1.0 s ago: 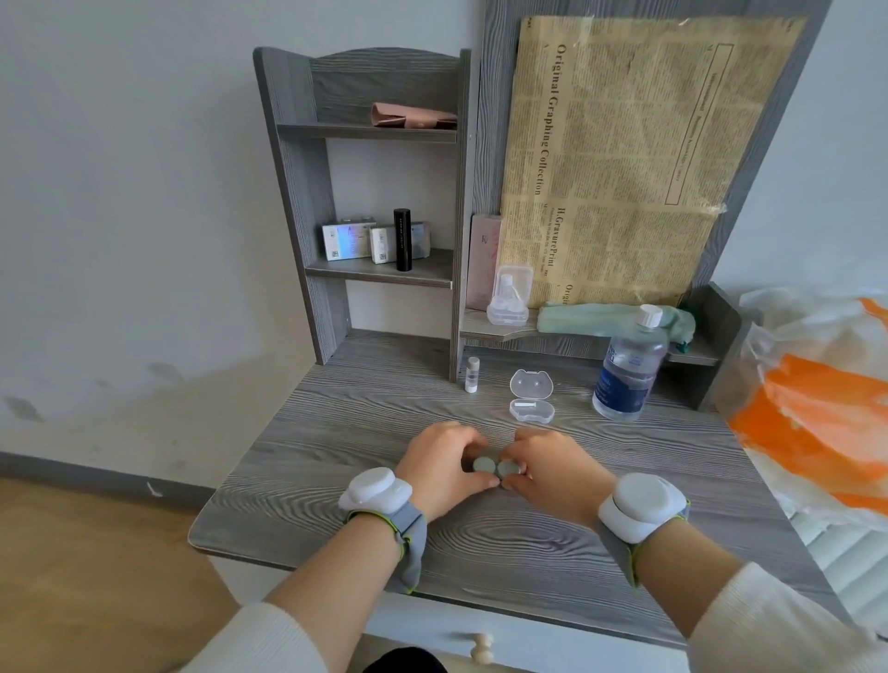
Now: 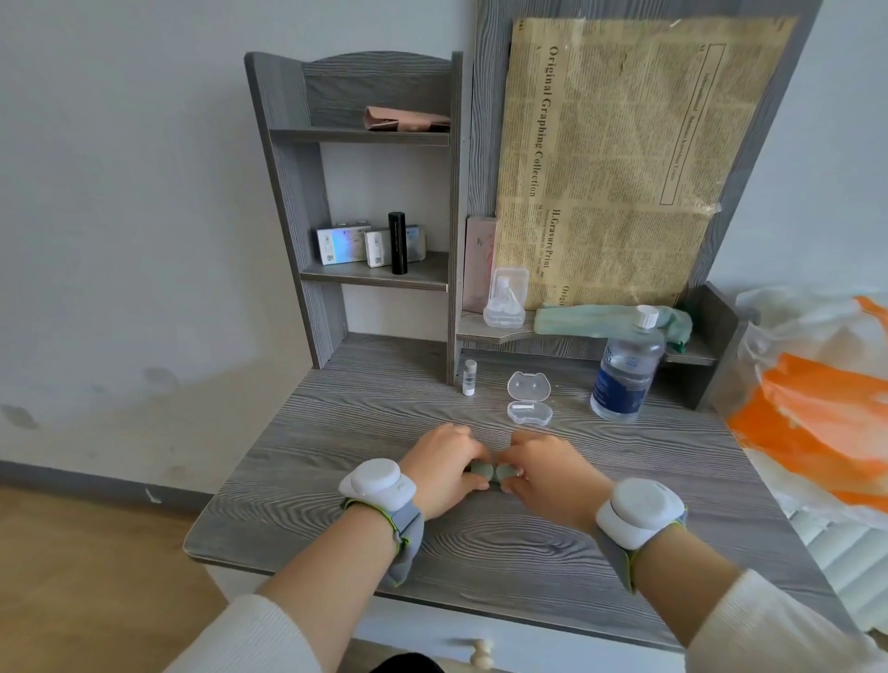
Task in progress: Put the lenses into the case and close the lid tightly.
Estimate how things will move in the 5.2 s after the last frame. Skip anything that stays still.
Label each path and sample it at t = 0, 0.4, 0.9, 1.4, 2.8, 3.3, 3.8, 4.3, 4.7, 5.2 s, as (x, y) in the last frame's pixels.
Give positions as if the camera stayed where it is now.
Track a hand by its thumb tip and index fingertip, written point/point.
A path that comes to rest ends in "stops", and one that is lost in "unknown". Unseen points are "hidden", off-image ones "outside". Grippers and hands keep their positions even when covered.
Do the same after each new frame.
green contact lens case: (493, 470) (522, 433) (530, 407) (513, 412) (490, 444) (513, 408) (511, 388) stops
clear hinged plastic box: (529, 411) (529, 411) (529, 411) (514, 412) (490, 445) (513, 410) (511, 389) stops
small white tweezers: hidden (544, 445) (544, 445) (544, 445) (544, 445) (544, 445) (544, 445) (544, 445) (550, 428) (556, 408)
left hand: (492, 472)/(495, 455) (466, 428)/(476, 419) (501, 413)/(512, 393) (511, 421)/(504, 401) (489, 454)/(479, 421) (483, 426)/(476, 404) (468, 417)/(479, 412) (473, 427)/(480, 415) (479, 425)/(479, 420) (472, 417)/(478, 416)
right hand: (502, 474)/(501, 464) (532, 431)/(525, 426) (534, 406)/(529, 398) (534, 412)/(523, 400) (500, 444)/(498, 443) (518, 415)/(526, 407) (514, 394)/(524, 386) (542, 421)/(531, 412) (560, 445)/(547, 451) (562, 413)/(559, 423)

